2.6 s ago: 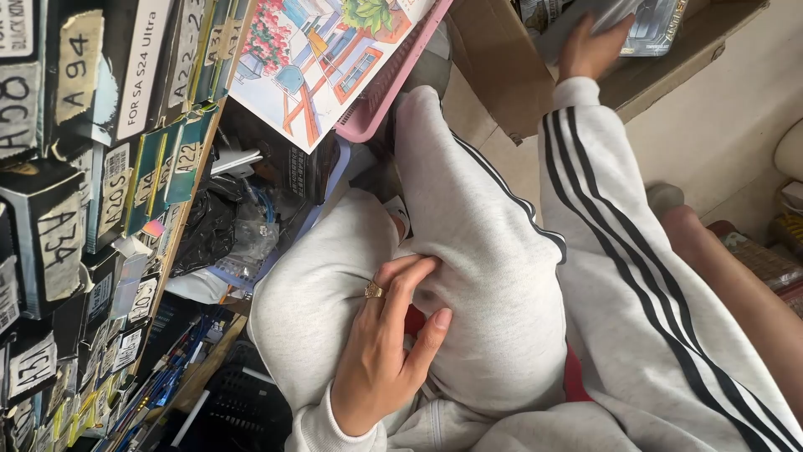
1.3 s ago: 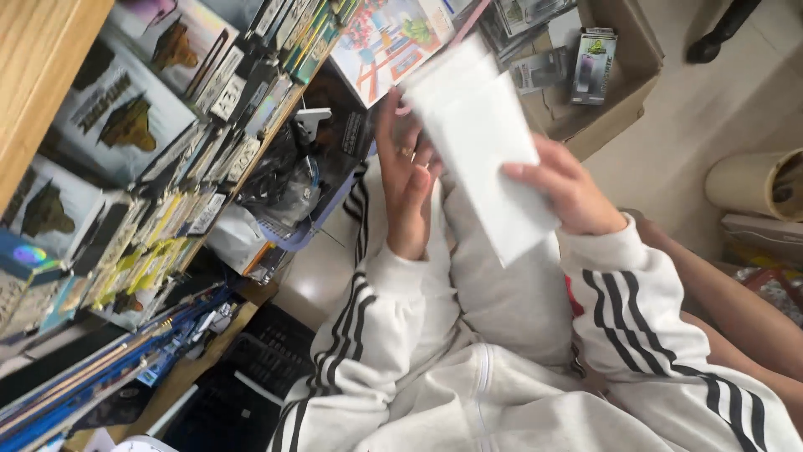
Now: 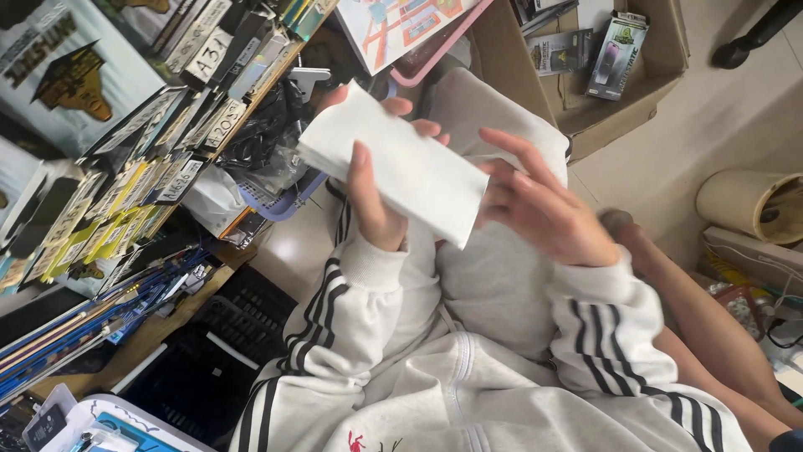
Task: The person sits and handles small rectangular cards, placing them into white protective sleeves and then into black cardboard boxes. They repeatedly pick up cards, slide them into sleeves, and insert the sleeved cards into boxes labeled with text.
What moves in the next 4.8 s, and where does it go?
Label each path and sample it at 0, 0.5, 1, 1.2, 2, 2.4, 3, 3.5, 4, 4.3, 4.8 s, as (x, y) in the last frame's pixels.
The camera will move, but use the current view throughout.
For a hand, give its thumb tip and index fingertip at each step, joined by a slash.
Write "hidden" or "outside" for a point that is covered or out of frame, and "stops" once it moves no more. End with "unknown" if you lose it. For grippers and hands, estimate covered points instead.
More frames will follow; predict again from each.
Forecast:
stack of white sleeves: (394, 166) (382, 161) (421, 116) (430, 106) (419, 124) (349, 183) (252, 236) (266, 210) (255, 216) (252, 221) (251, 213)
black tempered glass box: (617, 56) (617, 56) (618, 59) (616, 66) (635, 27) (589, 64) (419, 198) (408, 196) (410, 182) (397, 194) (390, 219)
left hand: (362, 145)/(351, 101) (332, 140)/(354, 91) (384, 105)/(387, 70) (391, 103)/(389, 68) (386, 105)/(392, 66) (306, 164)/(313, 104) (202, 250)/(171, 197) (217, 216)/(197, 173) (202, 227)/(171, 189) (204, 221)/(224, 181) (191, 231)/(164, 187)
right hand: (515, 178)/(481, 135) (604, 93)/(601, 98) (584, 84)/(634, 78) (578, 92)/(629, 84) (655, 42)/(627, 40) (675, 74)/(592, 59) (415, 256)/(409, 185) (411, 265)/(399, 178) (412, 270)/(405, 200) (413, 272)/(395, 176) (420, 281)/(390, 186)

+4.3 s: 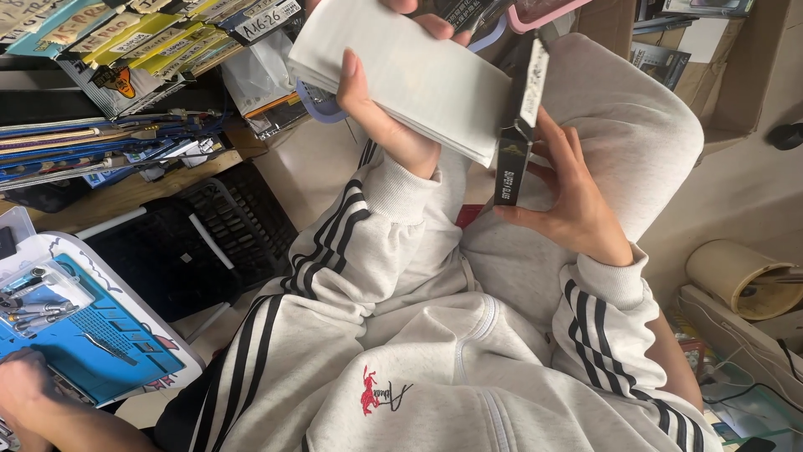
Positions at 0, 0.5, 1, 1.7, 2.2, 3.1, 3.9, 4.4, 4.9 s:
stack of white sleeves: (401, 79) (391, 73) (381, 62) (384, 57) (367, 62) (372, 41) (370, 48) (385, 49) hidden
black tempered glass box: (519, 126) (495, 152) (505, 134) (505, 129) (503, 125) (535, 107) (535, 120) (542, 112) (664, 79)
left hand: (351, 54)/(395, 14) (328, 61)/outside (340, 50)/outside (343, 43)/(359, 4) (310, 51)/(263, 1) (356, 15)/(406, 10) (339, 22)/(402, 0) (405, 29)/outside (543, 116)/(613, 46)
right hand: (496, 214)/(534, 103) (499, 226)/(514, 115) (498, 221)/(519, 117) (497, 218)/(526, 110) (505, 218)/(523, 121) (566, 183)/(595, 91) (576, 191)/(591, 114) (592, 178)/(601, 108) (703, 146)/(633, 93)

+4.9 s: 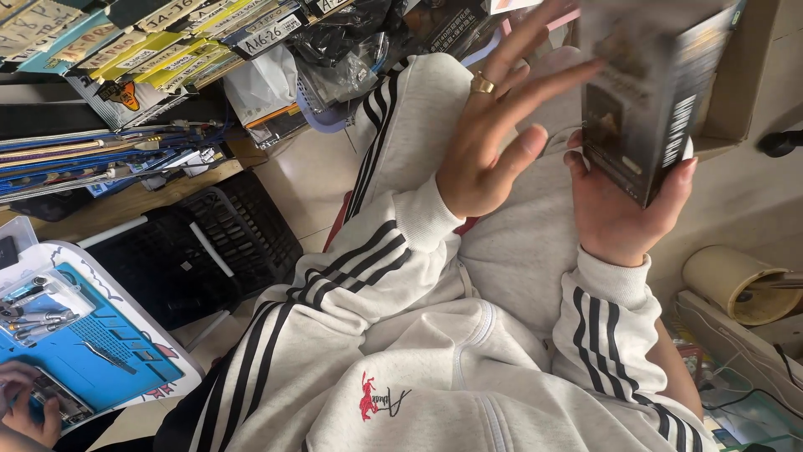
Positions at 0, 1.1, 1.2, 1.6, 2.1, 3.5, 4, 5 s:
black tempered glass box: (650, 94) (571, 124) (571, 125) (569, 122) (577, 125) (575, 116) (578, 126) (572, 95)
left hand: (532, 133)/(598, 67) (517, 69)/(537, 38) (514, 67)/(537, 38) (513, 64)/(532, 37) (524, 76)/(531, 57) (547, 84)/(545, 46) (537, 99)/(506, 11) (535, 83)/(498, 63)
right hand: (688, 159)/(621, 107) (635, 166)/(568, 124) (629, 167)/(569, 126) (633, 161)/(565, 123) (654, 154)/(580, 108) (642, 140)/(564, 116) (662, 165)/(581, 109) (605, 147)/(574, 115)

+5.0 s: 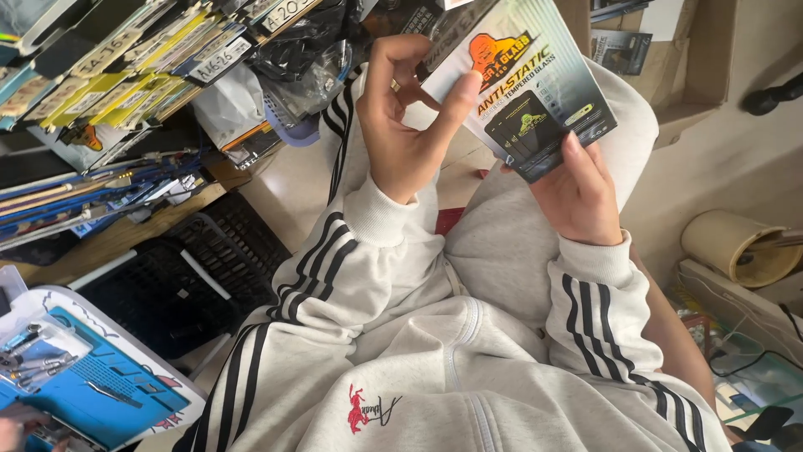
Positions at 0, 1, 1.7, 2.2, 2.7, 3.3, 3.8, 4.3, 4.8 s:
black tempered glass box: (521, 85) (534, 84) (678, 80) (662, 105) (633, 56) (620, 46) (630, 29) (642, 6) outside
left hand: (474, 80)/(436, 64) (514, 135)/(507, 74) (544, 167)/(533, 75) (500, 155)/(484, 119) (519, 144)/(498, 114) (520, 138)/(496, 110) (525, 144)/(503, 115) (465, 156)/(457, 123) (217, 162)/(208, 151)
right hand: (565, 133)/(532, 103) (600, 116)/(556, 88) (685, 120)/(664, 67) (674, 119)/(656, 118) (650, 62)/(629, 75) (602, 58)/(612, 56) (604, 67)/(603, 63) outside (471, 120)/(459, 96)

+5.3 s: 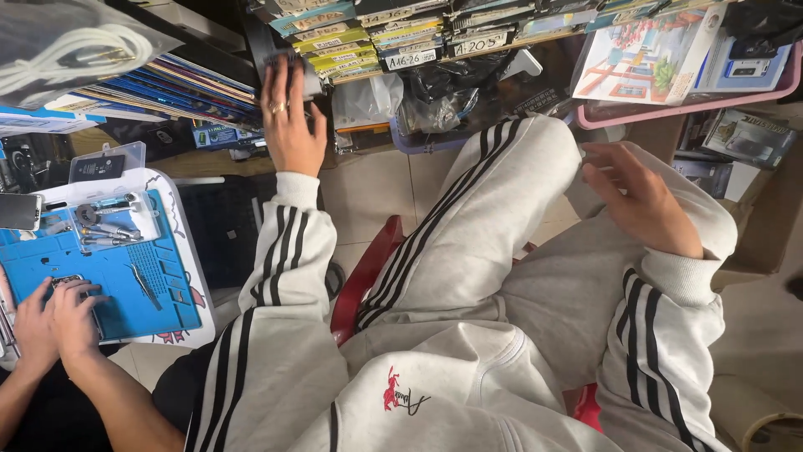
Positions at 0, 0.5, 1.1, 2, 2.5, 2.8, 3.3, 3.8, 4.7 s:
black tempered glass box: (291, 69) (309, 139) (646, 105) (687, 96) (703, 94) (742, 104) (688, 86) (725, 140) (698, 140)
left hand: (308, 103)/(298, 67) (312, 173)/(283, 165) (621, 109)/(619, 58) (682, 163)/(648, 82) (677, 135)/(674, 84) (690, 139)/(701, 78) (703, 149)/(640, 28) (649, 111)/(699, 91) (649, 117)/(673, 124)
right hand: (589, 173)/(581, 151) (590, 171)/(584, 149) (684, 158)/(631, 129) (739, 155)/(701, 119) (757, 149)/(707, 121) (731, 150)/(712, 131) (676, 153)/(661, 165) (749, 194)/outside (701, 184)/(744, 155)

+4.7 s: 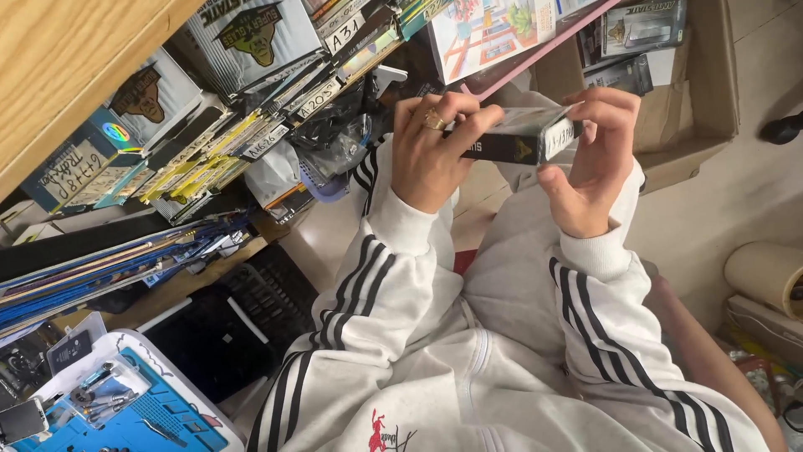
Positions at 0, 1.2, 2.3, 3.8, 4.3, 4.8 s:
black tempered glass box: (508, 136) (507, 121) (497, 124) (415, 193) (390, 114) (351, 131)
stack of white sleeves: hidden hidden hidden (640, 75) (628, 86) (605, 88)
left hand: (478, 113)/(499, 113) (501, 134)/(451, 69) (459, 123)/(398, 59) (318, 256)/(290, 243) (350, 162)/(336, 144) (338, 165)/(306, 157)
right hand: (538, 169)/(570, 117) (595, 117)/(606, 147) (558, 139)/(561, 133) (638, 97)/(623, 77) (638, 98)/(625, 76) (631, 102)/(614, 75)

